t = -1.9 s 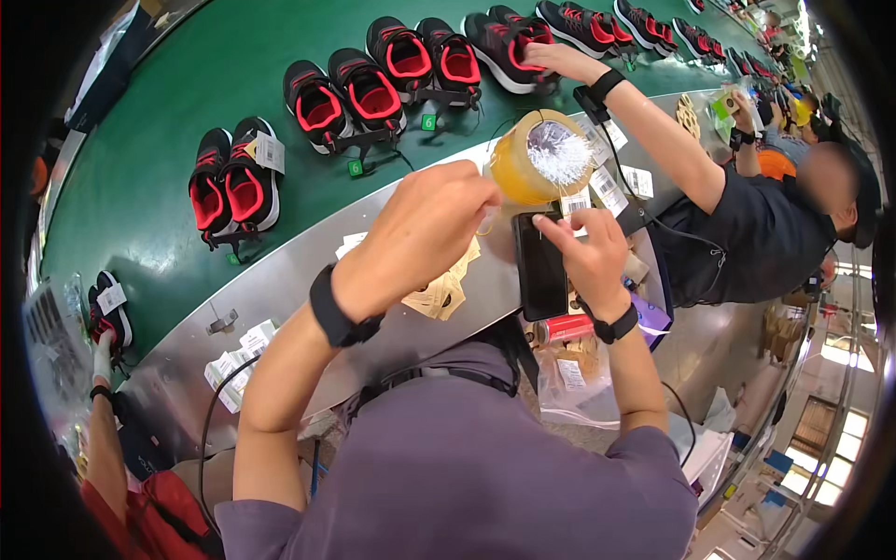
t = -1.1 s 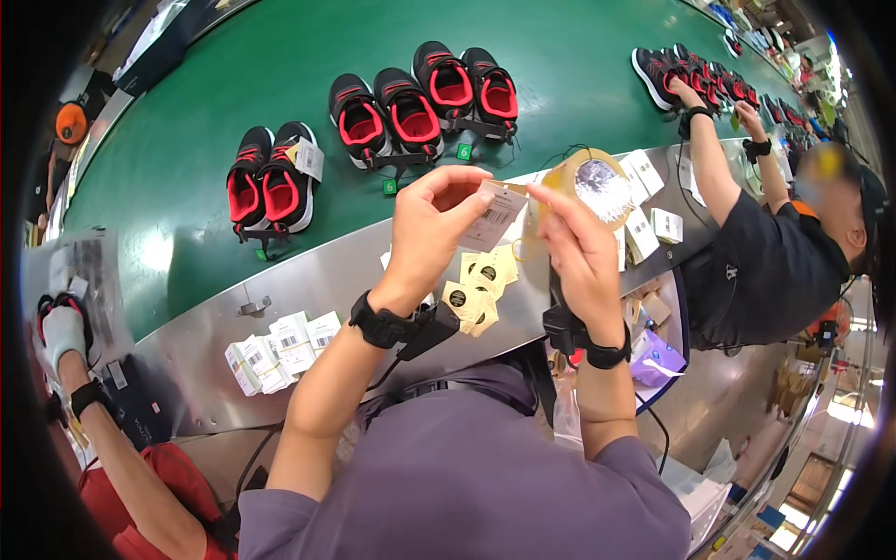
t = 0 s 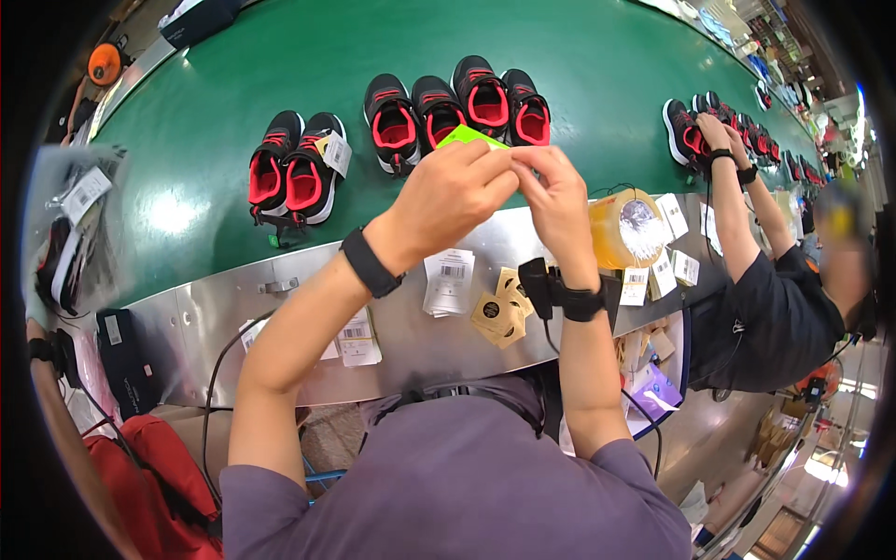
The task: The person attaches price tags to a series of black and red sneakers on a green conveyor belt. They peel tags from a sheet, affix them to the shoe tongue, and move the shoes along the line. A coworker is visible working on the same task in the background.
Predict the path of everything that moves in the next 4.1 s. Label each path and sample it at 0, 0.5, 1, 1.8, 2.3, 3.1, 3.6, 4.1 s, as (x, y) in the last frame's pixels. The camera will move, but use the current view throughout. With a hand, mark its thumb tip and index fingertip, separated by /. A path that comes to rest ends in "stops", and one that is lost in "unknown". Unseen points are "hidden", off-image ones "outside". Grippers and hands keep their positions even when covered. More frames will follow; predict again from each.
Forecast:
black and red sneaker pair: (501, 102) (501, 102) (501, 102) (501, 102) (501, 102) (439, 111) (504, 134) (509, 139)
barcode and tan hang tag set: (473, 143) (487, 63) (462, 72) (420, 94) (408, 98) (379, 100) (387, 101) (387, 101)
left hand: (490, 188)/(503, 176) (432, 98)/(433, 99) (428, 102)/(428, 98) (397, 79)/(406, 79) (406, 96)/(388, 65) (383, 108)/(363, 74) (464, 266)/(433, 266) (468, 271)/(455, 273)
right hand: (516, 164)/(509, 161) (495, 36)/(485, 25) (445, 101)/(443, 100) (428, 66)/(421, 70) (412, 81)/(410, 78) (404, 133)/(425, 122) (500, 174)/(525, 158) (523, 309)/(533, 304)

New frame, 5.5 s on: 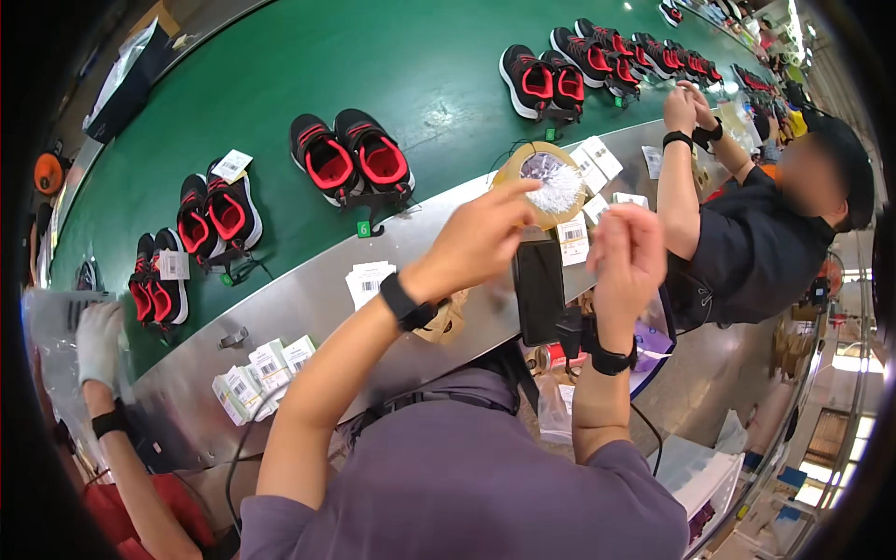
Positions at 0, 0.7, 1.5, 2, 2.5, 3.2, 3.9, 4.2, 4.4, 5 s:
black and red sneaker pair: (350, 154) (350, 154) (349, 156) (358, 160) (346, 157) (333, 168) stops
barcode and tan hang tag set: (515, 231) (486, 216) (433, 113) hidden hidden (377, 140) (370, 141) (378, 144) (373, 144) (367, 143)
left hand: (516, 227)/(525, 218) (482, 227)/(489, 204) (361, 126)/(361, 119) (371, 139)/(377, 135) (367, 134)/(368, 130) (353, 127)/(355, 118) (356, 132)/(345, 118) (354, 138)/(349, 121) (353, 140)/(343, 119) (447, 239)/(416, 248)
right hand: (609, 221)/(607, 206) (507, 211)/(504, 184) (433, 89)/(431, 89) (396, 129)/(395, 128) (381, 120)/(382, 121) (374, 108)/(370, 105) (362, 123)/(362, 117) (359, 127)/(362, 115) (355, 132)/(358, 118) (494, 274)/(506, 257)

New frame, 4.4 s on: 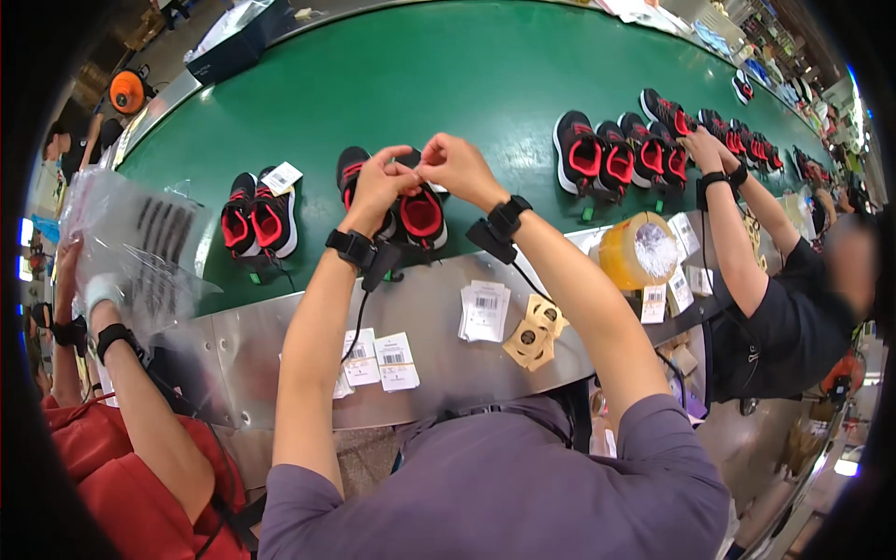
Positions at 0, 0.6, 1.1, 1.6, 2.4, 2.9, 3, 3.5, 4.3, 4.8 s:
barcode and tan hang tag set: (484, 309) (489, 308) (477, 311) (567, 319) (653, 286) (621, 292) (622, 294) (612, 261) (612, 371) (618, 372)
left hand: (416, 176)/(410, 152) (490, 295)/(458, 297) (480, 297)/(472, 303) (576, 307)/(577, 298) (644, 287)/(654, 275) (623, 279)/(617, 270) (625, 280)/(619, 273) (619, 302)/(628, 296) (580, 392)/(578, 380) (591, 384)/(585, 373)
right hand: (420, 168)/(425, 154) (529, 338)/(544, 324) (559, 317)/(553, 302) (637, 303)/(632, 304) (694, 289)/(692, 279) (636, 289)/(645, 268) (636, 289)/(647, 268) (635, 297)/(624, 285) (615, 330)/(609, 332) (621, 326)/(615, 324)

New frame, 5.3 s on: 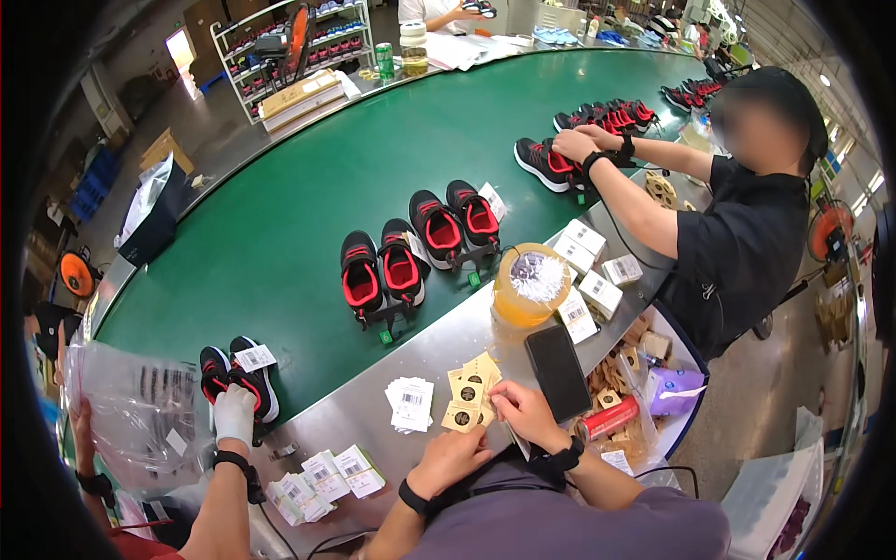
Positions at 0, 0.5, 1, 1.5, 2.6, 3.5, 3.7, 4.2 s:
barcode and tan hang tag set: (517, 440) (521, 439) (522, 438) (523, 437) (538, 432) (541, 429) (546, 424) (549, 421)
left hand: (491, 453)/(480, 443) (485, 467)/(490, 446) (487, 467)/(491, 447) (491, 468)/(494, 446) (510, 462)/(508, 443) (519, 452)/(509, 441) (522, 449)/(511, 439) (532, 377)/(524, 354)
right hand: (497, 399)/(493, 396) (499, 398)/(494, 394) (501, 397)/(498, 394) (502, 399)/(499, 395) (517, 391)/(513, 388) (521, 388)/(517, 385) stops

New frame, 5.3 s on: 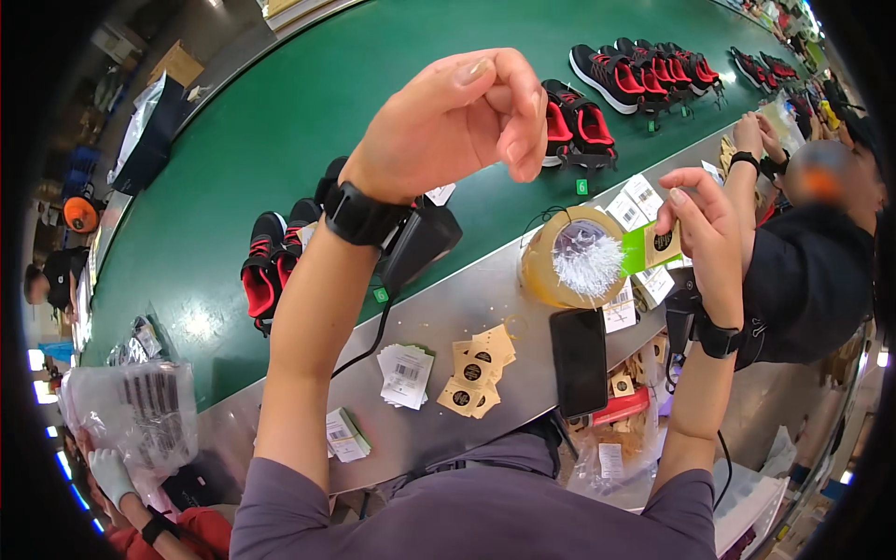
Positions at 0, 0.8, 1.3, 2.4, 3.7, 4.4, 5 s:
black and red sneaker pair: (571, 126) (554, 121) (531, 122) (351, 179) (251, 252) stops
black and red sneaker pair: (616, 76) (616, 76) (616, 76) (531, 104) (443, 147) (427, 152) (354, 216)
barcode and tan hang tag set: (652, 246) (750, 202) (663, 127) (599, 132) (508, 126) (495, 131) (462, 122)
left hand: (479, 60)/(531, 109) (562, 159)/(571, 136) (576, 179)/(569, 152) (376, 242)/(369, 215) (471, 108)/(481, 103) (463, 113)/(462, 109) (442, 86)/(447, 86)
right hand: (673, 190)/(660, 181) (766, 122)/(766, 111) (679, 72)/(666, 62) (545, 117)/(568, 110) (497, 109)/(494, 108) (475, 113)/(474, 113) (466, 76)/(460, 79)

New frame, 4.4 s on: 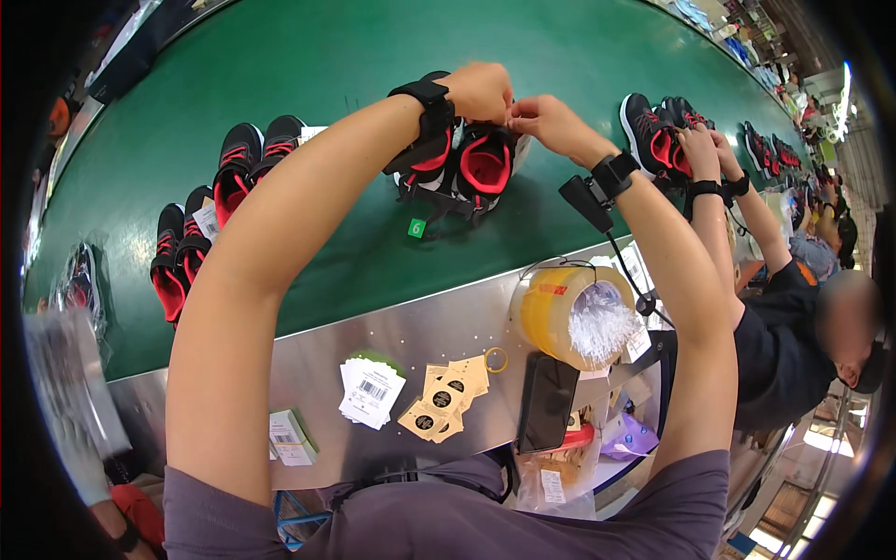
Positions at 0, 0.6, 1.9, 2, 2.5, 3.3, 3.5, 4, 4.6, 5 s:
black and red sneaker pair: (456, 154) (370, 206) stops
barcode and tan hang tag set: (521, 148) (499, 131) (434, 175) stops
barcode and tan hang tag set: (372, 391) (372, 391) (372, 391) (372, 391) (377, 379) (421, 428) (435, 435) (543, 385) (568, 359) (547, 396)
left hand: (497, 119)/(495, 114) (494, 86)/(496, 87) (430, 166)/(423, 140) (386, 290)/(365, 275) (376, 359)/(348, 354) (415, 404)/(410, 402) (435, 404)/(432, 394) (540, 357)/(549, 358) (566, 346)/(568, 340) (547, 364)/(546, 351)
right hand: (509, 124)/(505, 122) (523, 84)/(511, 84) (616, 111)/(614, 88) (667, 294)/(679, 258) (431, 403)/(448, 389) (463, 397)/(461, 391) (484, 400)/(477, 390) (602, 350)/(614, 344) (677, 379)/(679, 376) (603, 387)/(614, 366)

